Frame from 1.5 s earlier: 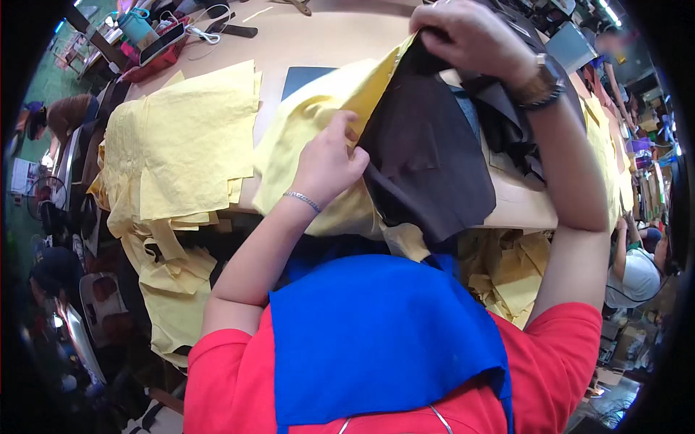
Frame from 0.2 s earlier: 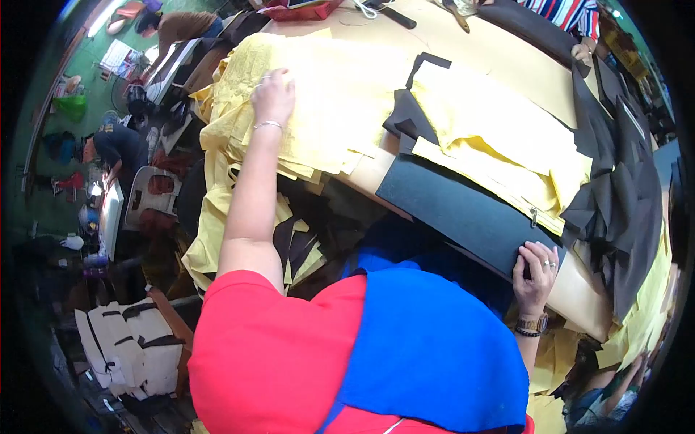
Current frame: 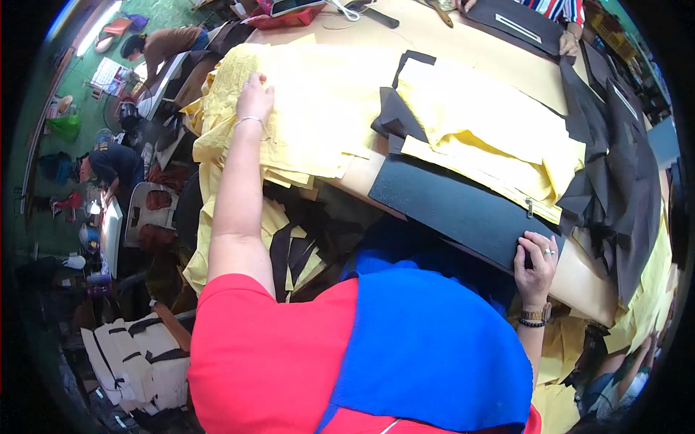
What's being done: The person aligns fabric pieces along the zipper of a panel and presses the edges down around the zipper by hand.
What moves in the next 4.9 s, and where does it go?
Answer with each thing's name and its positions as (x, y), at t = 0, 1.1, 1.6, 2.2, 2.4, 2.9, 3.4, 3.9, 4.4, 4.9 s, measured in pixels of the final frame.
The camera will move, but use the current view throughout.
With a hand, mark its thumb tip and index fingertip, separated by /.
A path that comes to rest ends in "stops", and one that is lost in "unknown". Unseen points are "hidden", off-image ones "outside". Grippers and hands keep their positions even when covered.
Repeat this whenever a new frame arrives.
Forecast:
yellow fabric piece: (309, 109) (312, 18) (325, 29) (535, 152) (530, 159) (517, 153) (517, 147) (501, 140) (496, 137) (493, 127)
left hand: (271, 87)/(261, 77) outside outside (461, 110)/(467, 91) (409, 94)/(401, 77) (389, 130)/(387, 111) (443, 121)/(446, 99) (386, 122)/(372, 100) (383, 137)/(365, 108) (393, 150)/(391, 113)
right hand: (522, 248)/(523, 241) (530, 220)/(540, 211) (536, 214)/(541, 210) (587, 201)/(601, 188) (581, 231)/(606, 227) (497, 202)/(506, 182) (434, 169)/(438, 153) stops

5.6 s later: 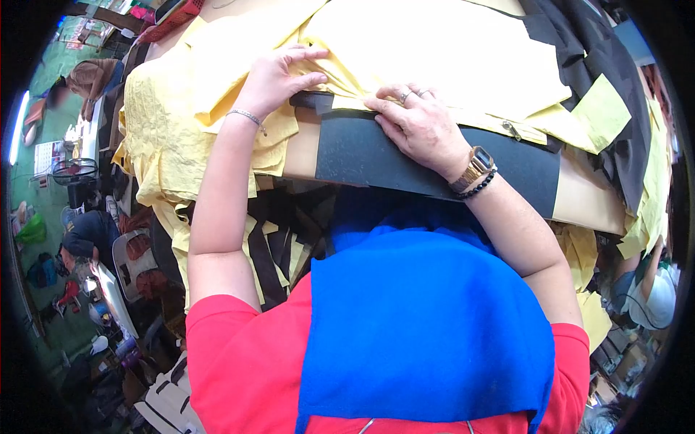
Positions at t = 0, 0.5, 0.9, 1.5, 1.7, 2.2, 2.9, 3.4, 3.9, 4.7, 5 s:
yellow fabric piece: (434, 54) (432, 54) (431, 55) (437, 56) (444, 54) (510, 79) (498, 67) (509, 74) (507, 77) (501, 81) (471, 69)
left hand: (324, 78)/(325, 54) (321, 78)/(327, 53) (314, 96)/(337, 87) (317, 112)/(338, 97) (319, 113)/(338, 96) (368, 111)/(380, 93) (520, 172)/(524, 122) stops
right hand: (381, 118)/(371, 103) (383, 118)/(367, 99) (383, 118)/(355, 93) (389, 125)/(367, 98) (385, 126)/(372, 103) (526, 132)/(533, 116) (553, 105)/(556, 108) (551, 127)/(557, 114) (552, 123)/(549, 120) (553, 139)/(538, 125) (553, 143)/(539, 127)

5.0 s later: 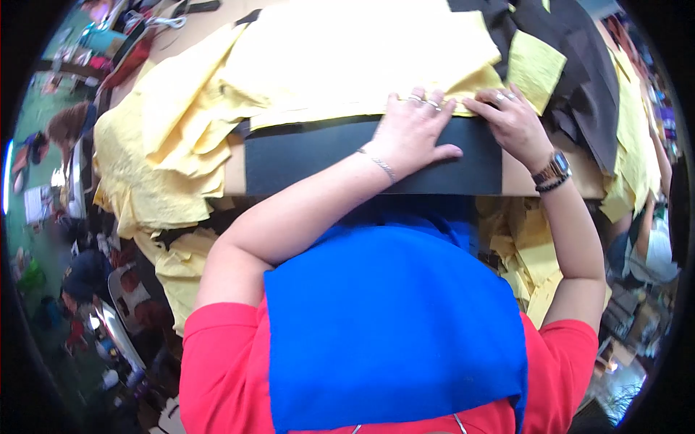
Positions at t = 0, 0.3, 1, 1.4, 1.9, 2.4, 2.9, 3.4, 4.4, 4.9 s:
yellow and dark panel with zipper: (353, 115) (353, 115) (353, 115) (353, 115) (353, 115) (353, 115) (353, 115) (353, 115) (363, 109) (384, 109)
yellow fabric piece: (358, 60) (338, 55) (331, 63) (331, 63) (331, 63) (331, 63) (331, 63) (331, 63) (331, 63) (360, 51)
yellow fabric piece: (187, 114) (187, 114) (190, 117) (150, 134) (179, 124) (187, 101) (283, 135) (333, 111) (254, 306) (404, 207)
left hand: (457, 152)/(450, 99) (449, 153)/(441, 102) (160, 141)/(159, 133) (72, 153)/(69, 146) (154, 115)/(148, 100) (175, 135)/(162, 118) (179, 114)/(164, 105) (326, 150)/(319, 123) (272, 224)/(278, 209) (387, 152)/(380, 147)
right hand: (488, 113)/(467, 100) (492, 121)/(471, 102) (395, 115)/(398, 101) (264, 150)/(265, 116) (236, 174)/(233, 117) (187, 165)/(205, 140) (365, 160)/(358, 157) (419, 176)/(429, 185) (443, 122)/(446, 113) (422, 77)/(427, 64)

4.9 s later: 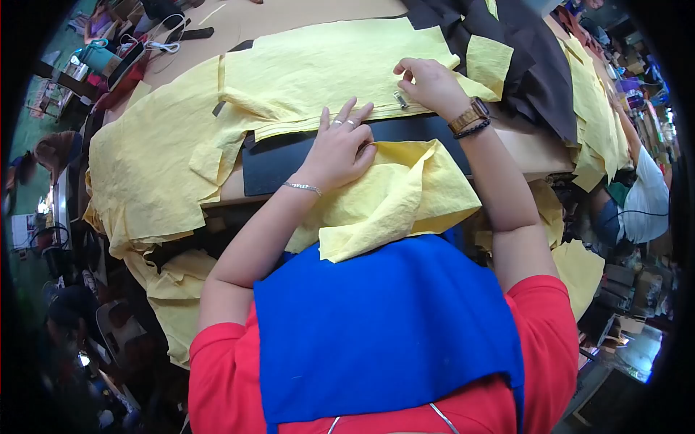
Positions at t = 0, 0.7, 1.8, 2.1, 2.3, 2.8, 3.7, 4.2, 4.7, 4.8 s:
yellow fabric piece: (391, 195) (382, 205) (357, 163) (355, 161) (357, 161) (355, 161) (359, 162) (356, 162) (353, 161) (360, 159)
left hand: (371, 146)/(364, 143) (313, 187)/(310, 179) (343, 119)/(335, 121) (343, 118)/(331, 121) (345, 119)/(333, 122) (345, 120)/(334, 122) (383, 153)/(369, 118) (397, 163)/(379, 119) (413, 162)/(392, 114) (415, 162)/(393, 113)
right hand: (394, 81)/(396, 71) (445, 156)/(441, 148) (379, 116)/(383, 117) (375, 115)/(379, 113) (376, 115)/(380, 113) (376, 115)/(382, 114) (404, 112)/(407, 111) (404, 111)/(408, 112) (415, 116)/(415, 109) (446, 119)/(440, 107)

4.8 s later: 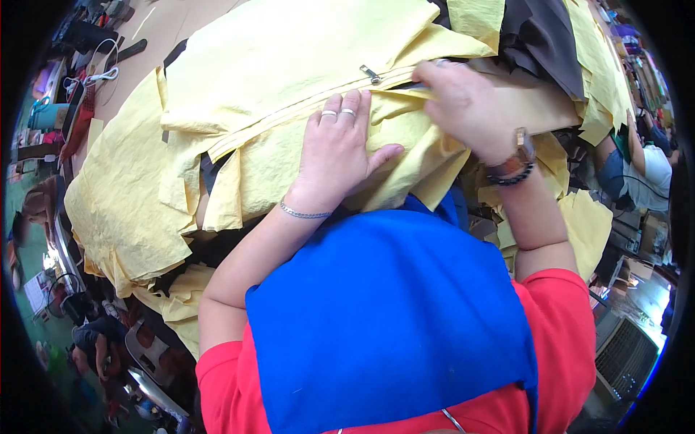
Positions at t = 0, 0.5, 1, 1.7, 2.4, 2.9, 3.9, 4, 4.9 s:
yellow fabric piece: (331, 157) (331, 153) (331, 151) (332, 149) (335, 143) (334, 143) (337, 141) (336, 142) (320, 155)
left hand: (398, 148)/(362, 92) (400, 147)/(364, 92) (402, 145)/(368, 90) (413, 143)/(381, 85) (426, 143)/(396, 81) (432, 136)/(402, 78) (434, 137)/(408, 72) (435, 135)/(405, 74) (293, 134)/(282, 115)
right hand: (432, 91)/(421, 77) (406, 93)/(410, 78) (405, 80)/(410, 75) (402, 79)/(410, 75) (424, 74)/(427, 72) (419, 75)/(427, 73) (441, 69)/(442, 56) (435, 68)/(426, 57) (355, 113)/(348, 90)

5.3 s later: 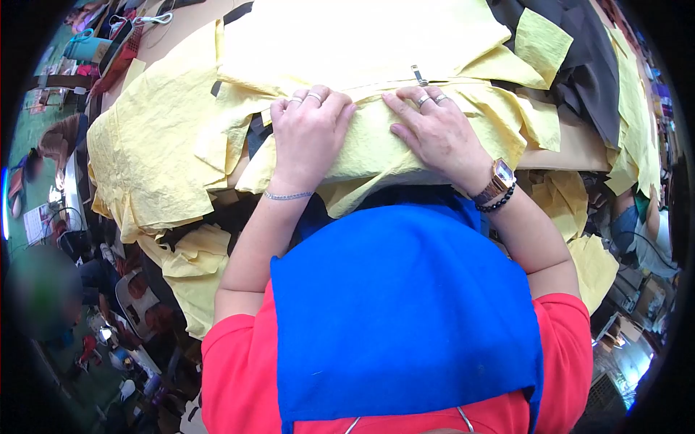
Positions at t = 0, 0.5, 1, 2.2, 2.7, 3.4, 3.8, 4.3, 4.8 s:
yellow fabric piece: (371, 139) (369, 137) (365, 137) (366, 135) (366, 136) (362, 138) (358, 139) (342, 144) (342, 145)
left hand: (353, 108)/(344, 106) (345, 101)/(336, 103) (343, 100)/(334, 103) (341, 101)/(331, 103) (344, 103)/(334, 106) (320, 107)/(313, 110) (322, 107)/(313, 111) (290, 117)/(282, 116) (287, 115)/(279, 118)
right hand: (395, 127)/(390, 97) (397, 127)/(383, 97) (382, 129)/(362, 100) (392, 123)/(379, 100) (391, 125)/(367, 99) (391, 125)/(365, 97) (380, 123)/(361, 98) (355, 133)/(338, 101) (354, 130)/(334, 103)

